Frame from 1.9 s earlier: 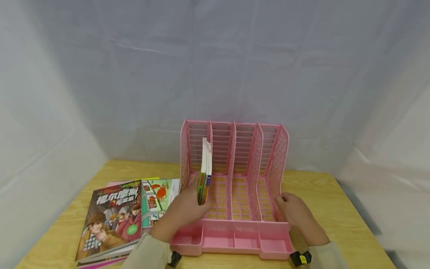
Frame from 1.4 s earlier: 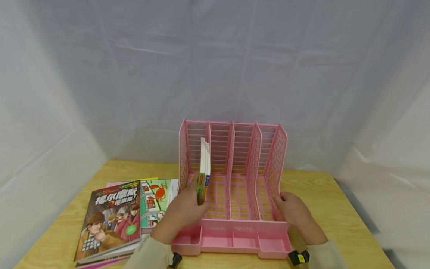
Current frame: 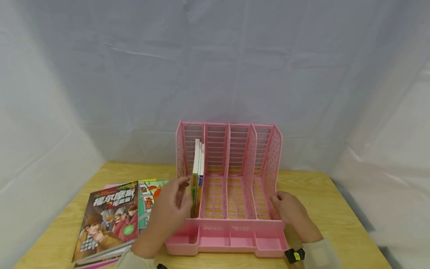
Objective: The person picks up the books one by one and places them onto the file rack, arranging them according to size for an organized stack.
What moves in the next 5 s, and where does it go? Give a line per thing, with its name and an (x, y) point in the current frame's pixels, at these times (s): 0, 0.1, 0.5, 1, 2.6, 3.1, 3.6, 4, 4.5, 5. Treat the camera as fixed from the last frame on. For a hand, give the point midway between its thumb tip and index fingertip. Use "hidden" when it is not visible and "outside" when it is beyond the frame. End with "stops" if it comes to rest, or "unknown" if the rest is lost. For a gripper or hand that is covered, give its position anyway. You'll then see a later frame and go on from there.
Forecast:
brown detective comic book: (109, 220) (109, 220) (109, 220) (109, 220) hidden (74, 174) (108, 190) (105, 189) (100, 189) (99, 189)
left hand: (185, 183) (177, 183) (121, 186) (72, 228) unknown

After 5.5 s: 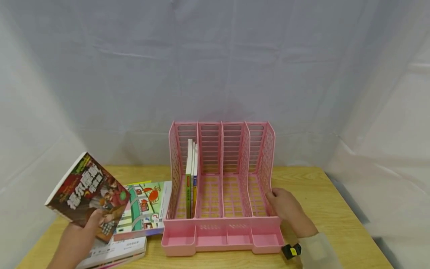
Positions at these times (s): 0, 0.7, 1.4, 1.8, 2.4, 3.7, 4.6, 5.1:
brown detective comic book: (89, 196) (88, 197) (99, 204) (135, 182) (173, 164) (188, 179) stops
pink picture books: (138, 209) (138, 209) (138, 209) (138, 209) (138, 209) (138, 209) (138, 209) (120, 211)
left hand: (99, 213) (97, 214) (104, 208) (142, 182) (179, 167) (186, 183) (161, 186) (95, 213)

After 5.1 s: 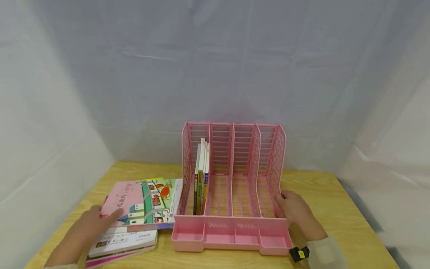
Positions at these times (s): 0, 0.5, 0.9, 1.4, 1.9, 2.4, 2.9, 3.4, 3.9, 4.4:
pink picture books: (136, 203) (134, 204) (135, 205) (134, 209) (126, 207) (119, 184) (132, 180) (139, 177) (131, 181) (137, 170)
left hand: (111, 204) (102, 213) (105, 212) (101, 211) (93, 211) (89, 179) (135, 187) (138, 186) (132, 186) (139, 180)

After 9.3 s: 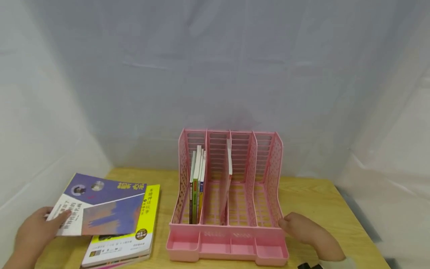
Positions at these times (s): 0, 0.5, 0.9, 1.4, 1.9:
purple and white art books: (117, 200) (100, 188) (105, 188) (109, 175) (122, 162)

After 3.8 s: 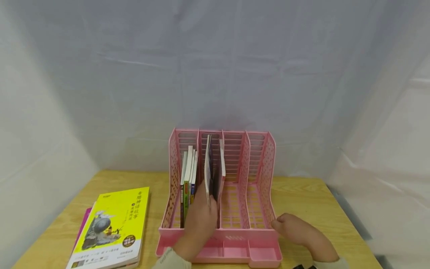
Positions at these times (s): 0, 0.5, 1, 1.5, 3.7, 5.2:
left hand: (205, 184) (210, 185) (214, 186) (216, 187) (94, 227) (88, 222)
right hand: (270, 223) (268, 224) (269, 223) (270, 223) (260, 208) (260, 207)

